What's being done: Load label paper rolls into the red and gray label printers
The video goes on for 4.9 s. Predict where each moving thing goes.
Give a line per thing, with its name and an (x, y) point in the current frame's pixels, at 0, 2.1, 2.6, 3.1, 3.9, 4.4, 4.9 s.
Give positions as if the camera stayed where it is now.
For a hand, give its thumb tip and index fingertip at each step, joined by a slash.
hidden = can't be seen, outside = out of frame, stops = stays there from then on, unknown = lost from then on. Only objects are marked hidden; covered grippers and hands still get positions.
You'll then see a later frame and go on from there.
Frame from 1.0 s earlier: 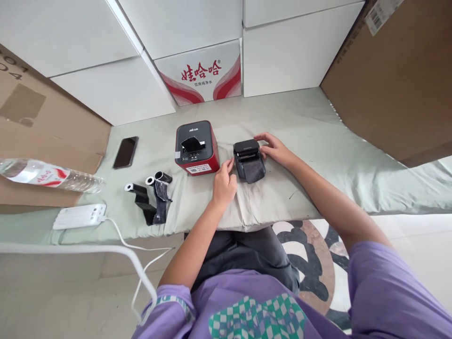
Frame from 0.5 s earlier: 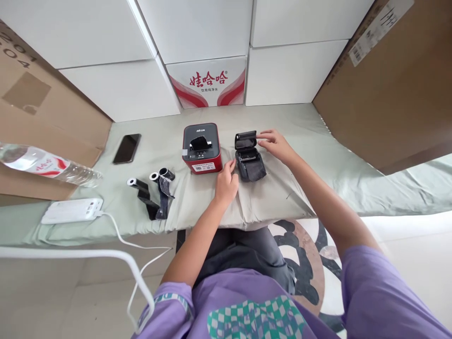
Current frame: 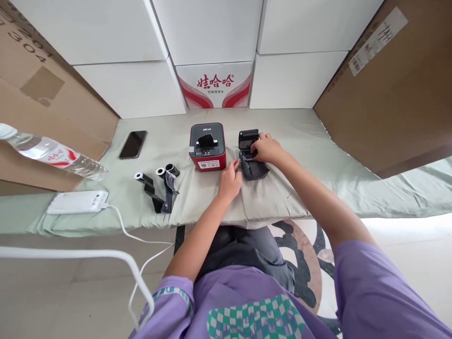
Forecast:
black label roll with thin hollow core: (173, 170) (170, 170) (190, 170) (237, 156) (253, 151) (250, 154) (251, 154)
black label roll with white core: (251, 153) (188, 178) stops
right hand: (254, 158)/(251, 153) (174, 167)/(168, 168) (197, 172)/(200, 168) (238, 161)/(242, 170) (259, 153)/(253, 146) (255, 155)/(249, 150) (254, 136)/(253, 128)

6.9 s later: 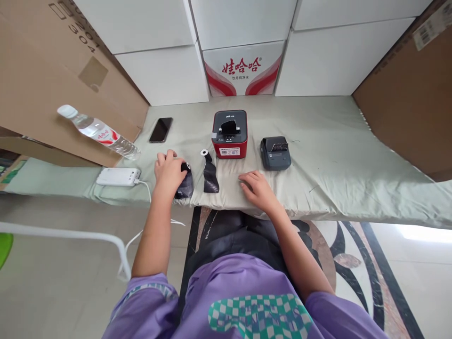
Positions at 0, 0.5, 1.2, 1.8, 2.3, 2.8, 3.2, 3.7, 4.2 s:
black label roll with white core: (169, 165) (169, 165) (169, 165) (166, 153) stops
black label roll with white core: (184, 170) (173, 149) (187, 155) stops
black label roll with white core: (208, 163) (208, 163) (208, 163) (208, 163) (206, 156) (200, 146) (209, 157) stops
left hand: (184, 171)/(186, 165) (178, 151)/(173, 141) (173, 156)/(164, 147) (168, 150)/(164, 142) (200, 151)/(209, 148) (195, 139)/(204, 129) (203, 141)/(214, 139) (205, 141)/(216, 142) (209, 126)/(217, 132)
right hand: (242, 185)/(236, 182) (242, 185)/(236, 182) (242, 185)/(237, 182) (242, 185)/(237, 182) (242, 185)/(237, 183) (242, 185)/(237, 183) (242, 185)/(236, 183) (237, 188)/(234, 185) (204, 243)/(204, 243)

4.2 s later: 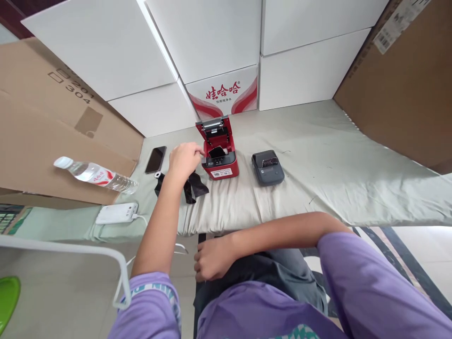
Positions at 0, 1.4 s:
black label roll with white core: (218, 152) (166, 150)
left hand: (197, 153)/(207, 156) (167, 147)/(164, 147)
right hand: (207, 277)/(208, 276) (210, 265)/(210, 261)

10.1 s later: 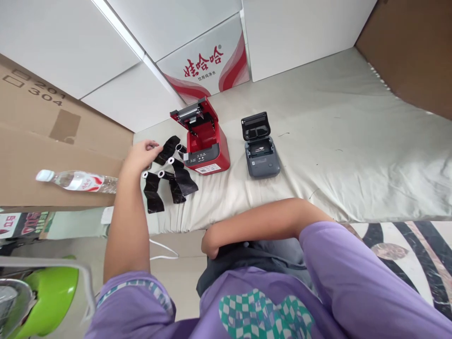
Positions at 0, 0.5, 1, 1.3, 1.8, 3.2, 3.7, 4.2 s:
black label roll with white core: (151, 185) (151, 185) (151, 185) (151, 185) (151, 185) (151, 185) (151, 185) (158, 177)
black label roll with white core: (169, 179) (157, 171) (180, 143) (202, 139) (204, 141) (201, 146) stops
left hand: (173, 145)/(165, 147) (170, 162)/(163, 158) (187, 145)/(182, 134) (206, 144)/(209, 136) (207, 137)/(210, 137) (201, 129)/(200, 143) (198, 128)/(200, 142) (167, 172)/(166, 161)

